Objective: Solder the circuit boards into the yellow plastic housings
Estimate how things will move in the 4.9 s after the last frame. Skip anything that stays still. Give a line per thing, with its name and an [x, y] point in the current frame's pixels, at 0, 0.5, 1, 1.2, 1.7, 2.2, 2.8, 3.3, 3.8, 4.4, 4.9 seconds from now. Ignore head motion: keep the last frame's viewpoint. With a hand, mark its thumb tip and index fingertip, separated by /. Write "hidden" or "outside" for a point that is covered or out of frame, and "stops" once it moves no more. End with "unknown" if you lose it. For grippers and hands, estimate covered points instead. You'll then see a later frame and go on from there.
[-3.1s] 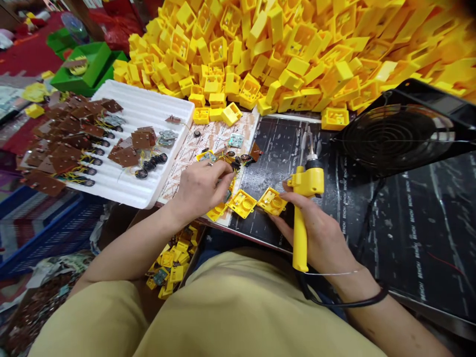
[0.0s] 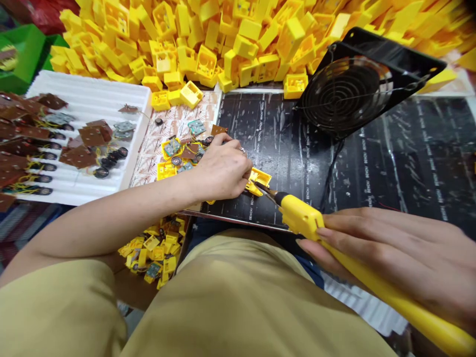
yellow soldering gun: [309, 222] [324, 202] [339, 183] [310, 168] [313, 189] [317, 214] [333, 215] [346, 186] [360, 155] [272, 124] [266, 123]
yellow plastic housing: [191, 94] [191, 94] [191, 94] [191, 94] [191, 94] [191, 94] [191, 94] [194, 90] [252, 149] [255, 150] [257, 148]
brown wired circuit board: [219, 131] [219, 131] [219, 131] [219, 131] [219, 131] [219, 131] [219, 131] [219, 131] [219, 132] [220, 134] [211, 114]
left hand: [245, 175]/[238, 180] [245, 175]/[238, 179] [241, 143]/[237, 146] [241, 159]/[230, 162] [246, 169]/[246, 172] [247, 169]/[245, 172] [247, 167]/[245, 173] [208, 100]/[205, 88] [270, 126]/[260, 147] [222, 131]/[212, 126] [208, 103]/[209, 103]

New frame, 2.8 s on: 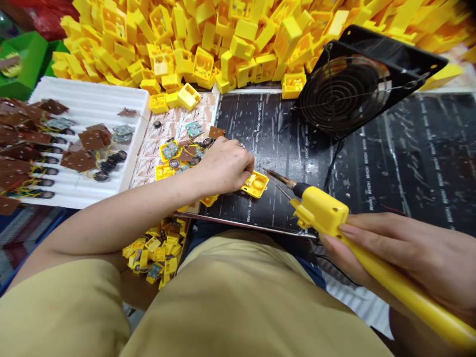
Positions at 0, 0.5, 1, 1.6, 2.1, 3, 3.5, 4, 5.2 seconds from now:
yellow soldering gun: [327, 217] [340, 189] [353, 157] [267, 126] [261, 125] [335, 162] [363, 178] [355, 191] [312, 194]
yellow plastic housing: [189, 96] [189, 92] [247, 150] [250, 151] [252, 150] [261, 172] stops
brown wired circuit board: [216, 133] [216, 133] [216, 135] [217, 136] [207, 118] [233, 167] hidden hidden hidden
left hand: [243, 169]/[242, 174] [203, 102]/[201, 91] [266, 127]/[257, 148] [219, 133]/[209, 129] [202, 106]/[203, 107] [240, 159]/[242, 158] [249, 160]/[249, 162] [247, 165]/[244, 168] [246, 166]/[245, 169]

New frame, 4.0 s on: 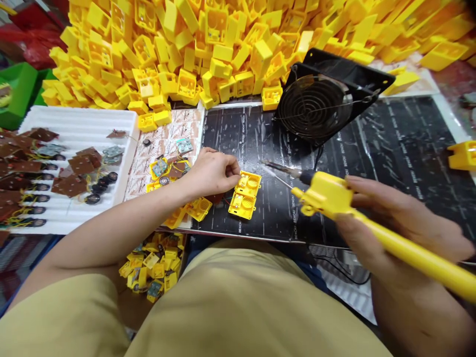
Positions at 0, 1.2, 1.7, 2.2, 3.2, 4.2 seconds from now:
yellow soldering gun: [332, 200] [294, 205] [304, 207] [314, 208] [291, 217] [296, 218]
right hand: [331, 209]/[349, 175] [292, 222]/[305, 226] unknown

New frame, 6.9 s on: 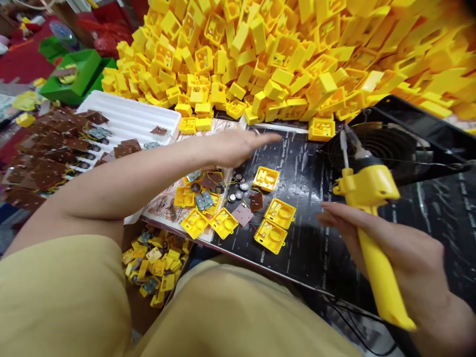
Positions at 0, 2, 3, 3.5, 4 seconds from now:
yellow soldering gun: [367, 196] [375, 255] [320, 255] [369, 257] [366, 250]
left hand: [243, 155]/[264, 150] [261, 197]/[257, 201] [263, 194]/[256, 198] [264, 198]/[261, 196] [262, 184]/[260, 185]
right hand: [333, 223]/[324, 206] [374, 271]/[416, 251] [320, 273]/[335, 284] [369, 268]/[392, 256] [366, 261]/[397, 257]

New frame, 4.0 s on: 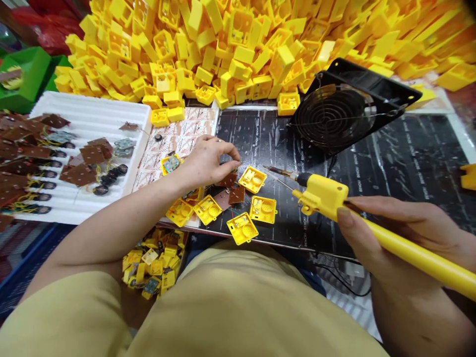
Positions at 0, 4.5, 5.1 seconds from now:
yellow soldering gun: [329, 200] [323, 175] [315, 173]
handful of yellow housings: hidden [167, 112] [223, 129]
left hand: [238, 163]/[238, 165] [166, 95]/[159, 90] [230, 125]/[215, 110]
right hand: [331, 210]/[350, 198] [301, 194]/[286, 191] [296, 189]/[284, 186]

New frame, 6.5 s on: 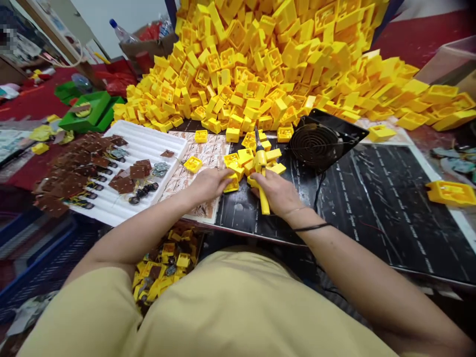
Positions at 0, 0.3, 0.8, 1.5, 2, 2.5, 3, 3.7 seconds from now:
yellow soldering gun: [260, 167] [286, 183] [294, 186] [277, 185] [283, 187] [273, 189] [272, 190] hidden
yellow plastic housing: [231, 183] [236, 202] [249, 199] [253, 204] [253, 204] [220, 204] [235, 204] [235, 204]
yellow plastic housing: [254, 181] [267, 207] [278, 198] [275, 207] [275, 206] [255, 202] [254, 206] [255, 206]
left hand: [231, 183]/[234, 177] [239, 195]/[240, 184] [249, 209]/[250, 184] [230, 200]/[231, 183] [206, 207]/[217, 193] [213, 214]/[217, 200] [201, 172]/[203, 169] [185, 160]/[186, 162]
right hand: [251, 186]/[253, 178] [267, 201]/[267, 192] [275, 209]/[275, 198] [271, 212]/[265, 199] [274, 215]/[271, 200] [259, 211]/[257, 201] [258, 215]/[255, 202] unknown

